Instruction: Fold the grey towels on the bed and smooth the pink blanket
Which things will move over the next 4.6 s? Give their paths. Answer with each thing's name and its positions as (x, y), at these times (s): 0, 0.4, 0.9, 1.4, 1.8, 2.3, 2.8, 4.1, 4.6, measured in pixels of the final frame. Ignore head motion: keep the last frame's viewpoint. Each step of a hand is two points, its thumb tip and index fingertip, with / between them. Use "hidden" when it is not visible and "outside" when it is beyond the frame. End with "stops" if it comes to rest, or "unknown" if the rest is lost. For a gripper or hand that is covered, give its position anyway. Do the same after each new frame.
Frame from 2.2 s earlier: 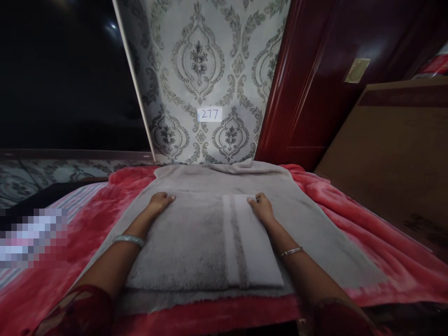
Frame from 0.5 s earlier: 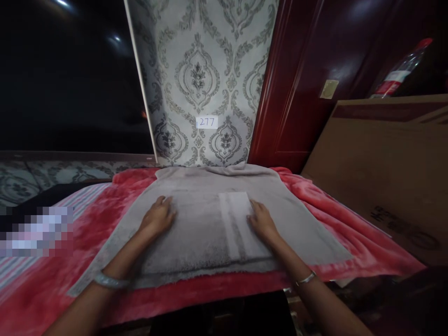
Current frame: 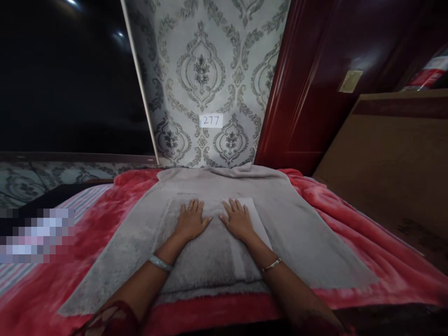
left hand: (209, 218)/(202, 203) (210, 218)/(203, 204) (211, 222)/(209, 207) (229, 273)/(237, 244) (228, 272)/(237, 245) (227, 270)/(239, 249) (228, 279)/(245, 263) (193, 223)/(191, 208) (178, 216)/(175, 208)
right hand: (219, 216)/(223, 203) (219, 210)/(219, 199) (220, 201)/(216, 200) (218, 201)/(218, 202) (219, 200)/(218, 201) (216, 208)/(214, 199) (216, 207)/(215, 198) (232, 215)/(232, 203) (246, 221)/(248, 204)

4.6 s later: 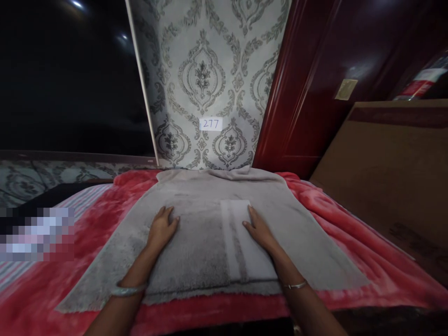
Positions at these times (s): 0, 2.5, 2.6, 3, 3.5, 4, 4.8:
small grey towel with white stripes: (206, 239) (204, 240) (203, 241) (201, 242) (204, 252) (205, 253) (228, 248)
right hand: (244, 223)/(246, 206) (251, 231)/(252, 215) (251, 231)/(251, 216) (250, 228)/(248, 214) (261, 243)/(258, 229) (259, 240)/(258, 222) (275, 218)/(274, 224)

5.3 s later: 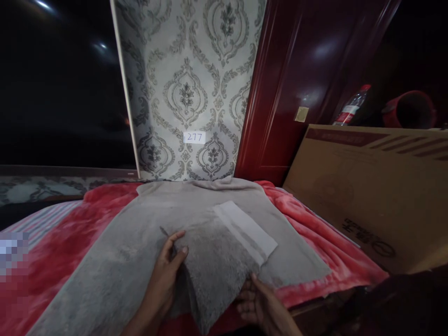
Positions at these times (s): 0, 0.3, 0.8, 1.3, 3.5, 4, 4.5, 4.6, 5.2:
small grey towel with white stripes: (217, 255) (215, 256) (213, 263) (212, 263) (220, 257) (213, 238) (310, 252) (371, 275) outside
left hand: (189, 245)/(184, 233) (186, 248)/(180, 235) (173, 273)/(166, 254) (155, 240)/(155, 240) (198, 229)/(200, 231) unknown
right hand: (250, 270)/(238, 290) (249, 273)/(224, 293) (238, 279)/(233, 270) (238, 281)/(234, 273) (256, 247)/(251, 247) (266, 237)/(263, 233) outside outside unknown

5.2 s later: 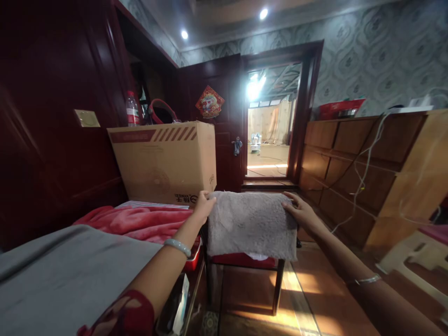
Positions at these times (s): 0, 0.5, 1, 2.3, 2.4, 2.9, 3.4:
left hand: (216, 200)/(213, 194) (211, 200)/(208, 191) (228, 222)/(229, 194) (219, 222)/(225, 194) (215, 225)/(220, 195) (112, 301)/(125, 264) outside
right hand: (281, 203)/(281, 195) (278, 203)/(275, 196) (263, 222)/(259, 193) (274, 221)/(262, 195) (271, 223)/(260, 195) (241, 215)/(236, 198) outside/(99, 323)

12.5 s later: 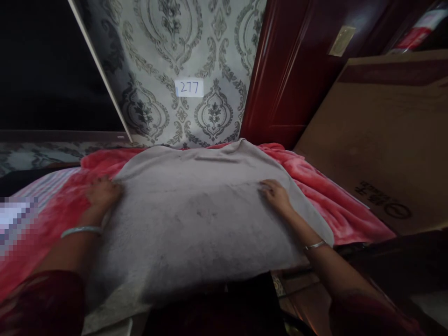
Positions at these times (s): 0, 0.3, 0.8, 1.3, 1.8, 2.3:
right hand: (264, 188)/(259, 179) (233, 207)/(231, 193) stops

